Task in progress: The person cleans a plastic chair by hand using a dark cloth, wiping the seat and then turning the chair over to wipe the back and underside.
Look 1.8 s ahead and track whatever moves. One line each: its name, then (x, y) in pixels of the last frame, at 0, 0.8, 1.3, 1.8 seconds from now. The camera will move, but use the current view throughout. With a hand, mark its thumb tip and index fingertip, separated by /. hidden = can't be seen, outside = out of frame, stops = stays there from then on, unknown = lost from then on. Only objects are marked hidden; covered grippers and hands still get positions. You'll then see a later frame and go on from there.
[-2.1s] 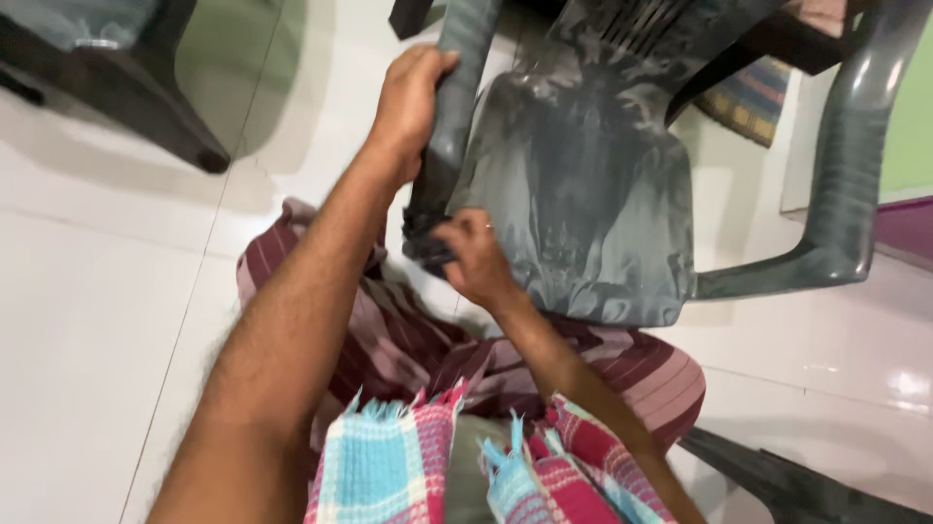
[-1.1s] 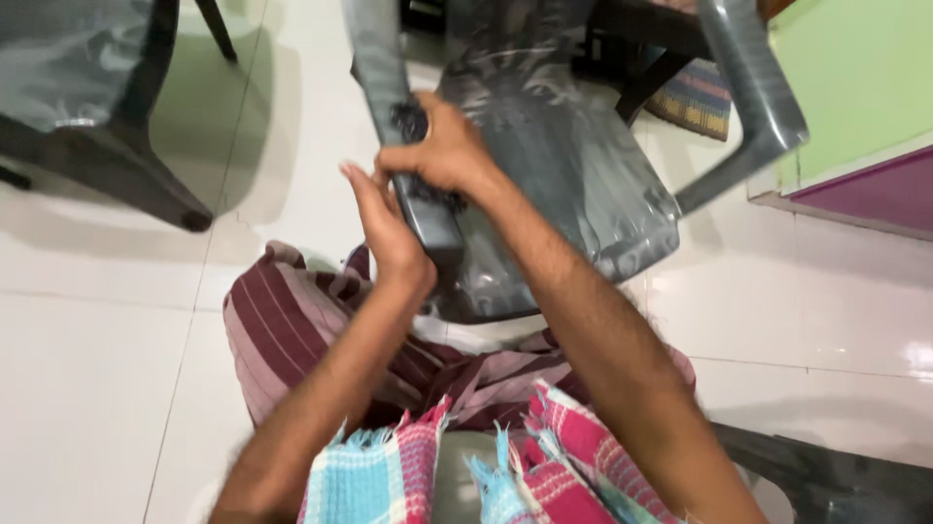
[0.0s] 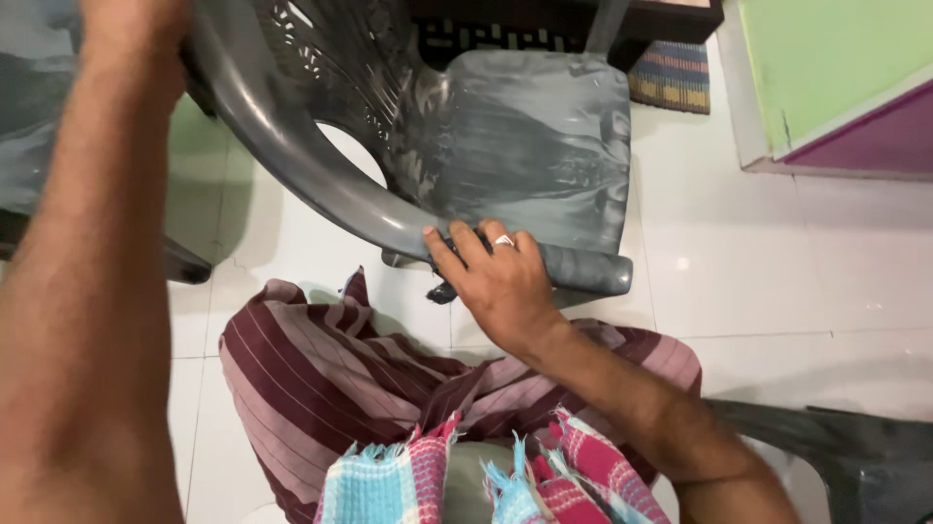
dark grey plastic armchair: (459, 138) (461, 198) (479, 190) (492, 147)
dark cloth: (443, 282) (711, 230) (745, 163) (722, 154)
right hand: (464, 270)/(437, 231) (692, 228)/(681, 213) (720, 170)/(731, 153) (777, 109)/(775, 97)

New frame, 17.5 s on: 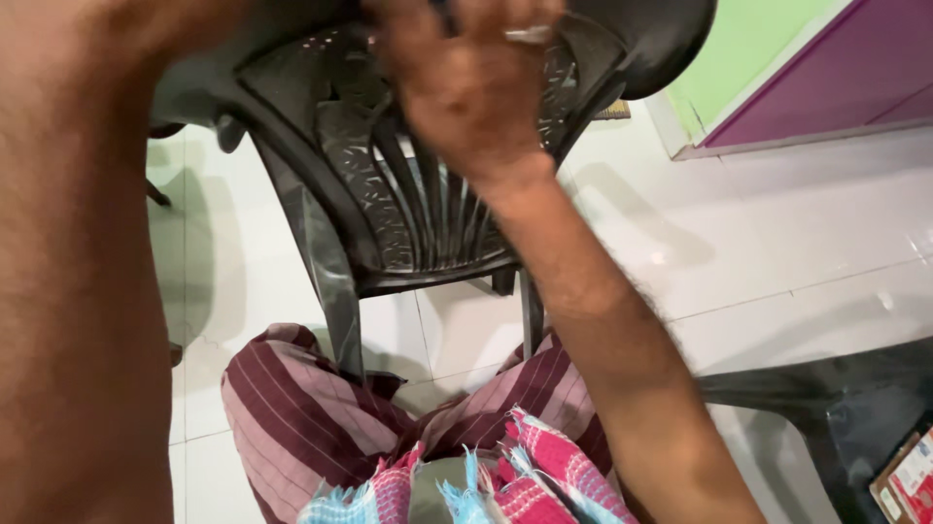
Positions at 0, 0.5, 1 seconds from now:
dark cloth: (442, 20) (632, 33) (600, 53)
right hand: (424, 22)/outside (619, 33)/(664, 11) (618, 38)/(650, 7)

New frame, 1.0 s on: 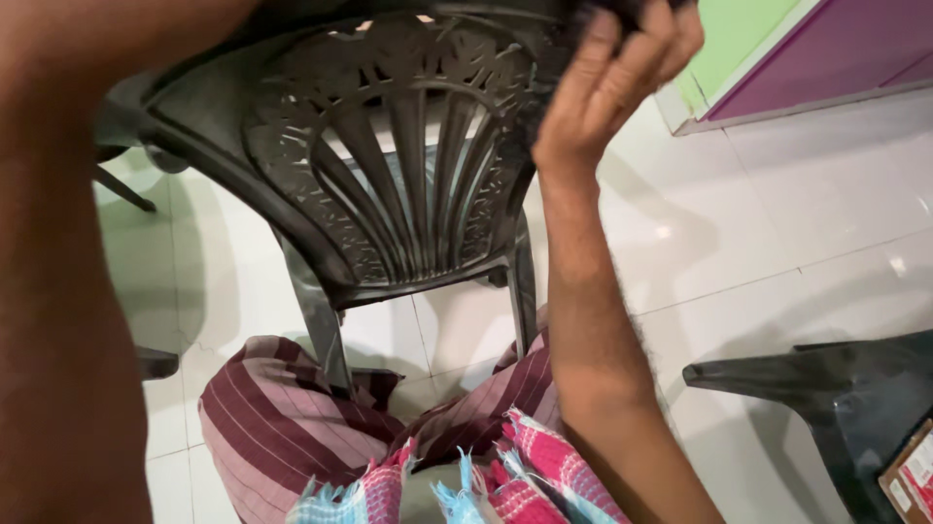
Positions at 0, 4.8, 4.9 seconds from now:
dark cloth: (569, 51) (454, 48) (462, 44)
right hand: (587, 34)/outside (428, 8)/outside (447, 8)/outside

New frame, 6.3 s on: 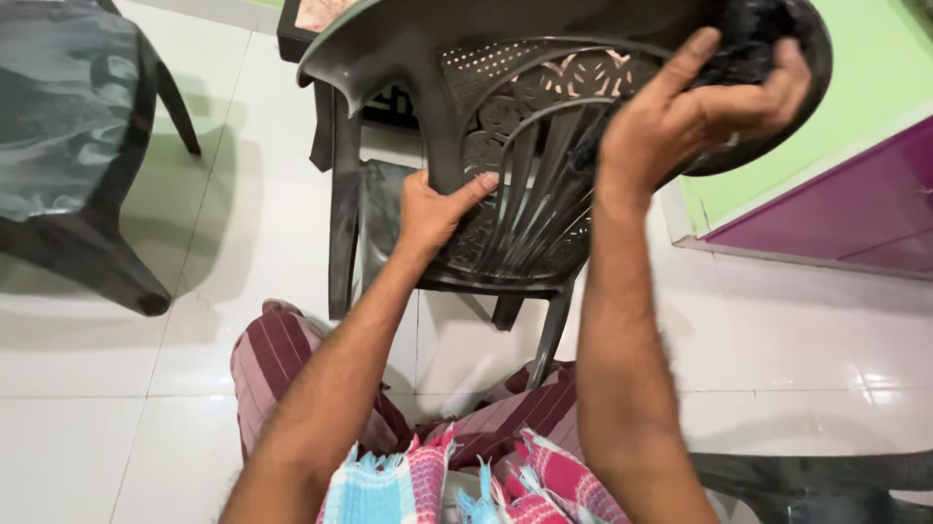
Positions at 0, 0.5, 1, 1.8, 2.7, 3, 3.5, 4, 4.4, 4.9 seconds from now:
dark grey plastic armchair: (525, 167) (516, 166) (546, 180) (522, 165) (512, 169) (514, 168) (522, 173) (521, 172) (509, 171) (508, 173)
dark cloth: (741, 47) (669, 32) (475, 44) (594, 30) (417, 112) (408, 105) (394, 72) (400, 76) (576, 66) (547, 84)
left hand: (491, 179)/(486, 173) (489, 179)/(482, 174) (493, 183)/(486, 179) (482, 177)/(478, 169) (475, 183)/(462, 173) (466, 185)/(460, 179) (467, 194)/(462, 183) (465, 190)/(463, 179) (486, 192)/(478, 184) (472, 188)/(466, 179)
right hand: (697, 33)/(777, 34) (650, 40)/(699, 11) (461, 72)/(462, 31) (537, 31)/outside (437, 141)/(416, 120) (423, 133)/(405, 106) (409, 99)/(384, 75) (423, 101)/(394, 80) (567, 68)/(581, 32) (594, 91)/(573, 19)

